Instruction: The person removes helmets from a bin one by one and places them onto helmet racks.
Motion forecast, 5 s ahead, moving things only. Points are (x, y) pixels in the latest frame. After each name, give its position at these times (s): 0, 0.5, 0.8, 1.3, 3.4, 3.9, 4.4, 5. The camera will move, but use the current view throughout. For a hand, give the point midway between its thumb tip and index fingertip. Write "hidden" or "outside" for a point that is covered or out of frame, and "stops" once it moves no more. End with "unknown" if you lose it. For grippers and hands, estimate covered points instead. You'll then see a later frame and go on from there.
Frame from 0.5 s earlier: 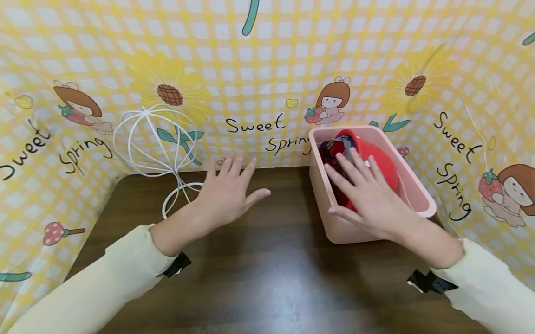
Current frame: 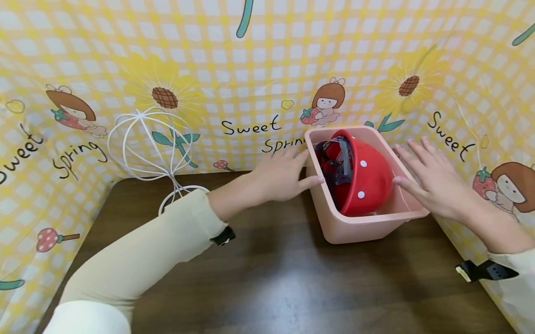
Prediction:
red hard hat: (361, 173) (361, 173) (365, 175) (365, 173) (368, 146) (347, 132) (319, 127) (298, 123)
left hand: (307, 164) (350, 166) (349, 165) (352, 173) (332, 137) (306, 129) (276, 129) (255, 133)
right hand: (383, 164) (406, 166) (405, 173) (403, 182) unknown

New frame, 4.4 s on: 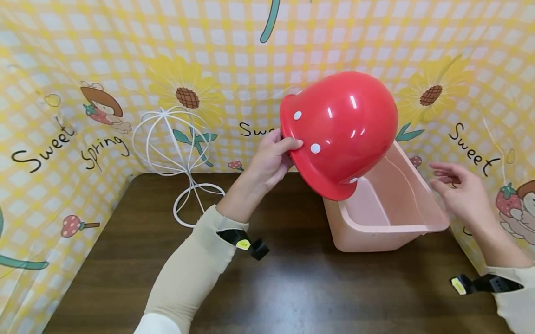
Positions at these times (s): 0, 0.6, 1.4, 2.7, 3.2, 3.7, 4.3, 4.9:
red hard hat: (340, 132) (322, 127) (310, 127) (242, 94) (200, 90) (182, 83) (155, 100) hidden
left hand: (294, 133) (273, 135) (252, 146) (194, 128) (156, 127) (137, 120) (118, 134) unknown
right hand: (408, 172) (342, 169) (334, 158) (281, 128) (243, 123) (226, 115) (202, 126) unknown

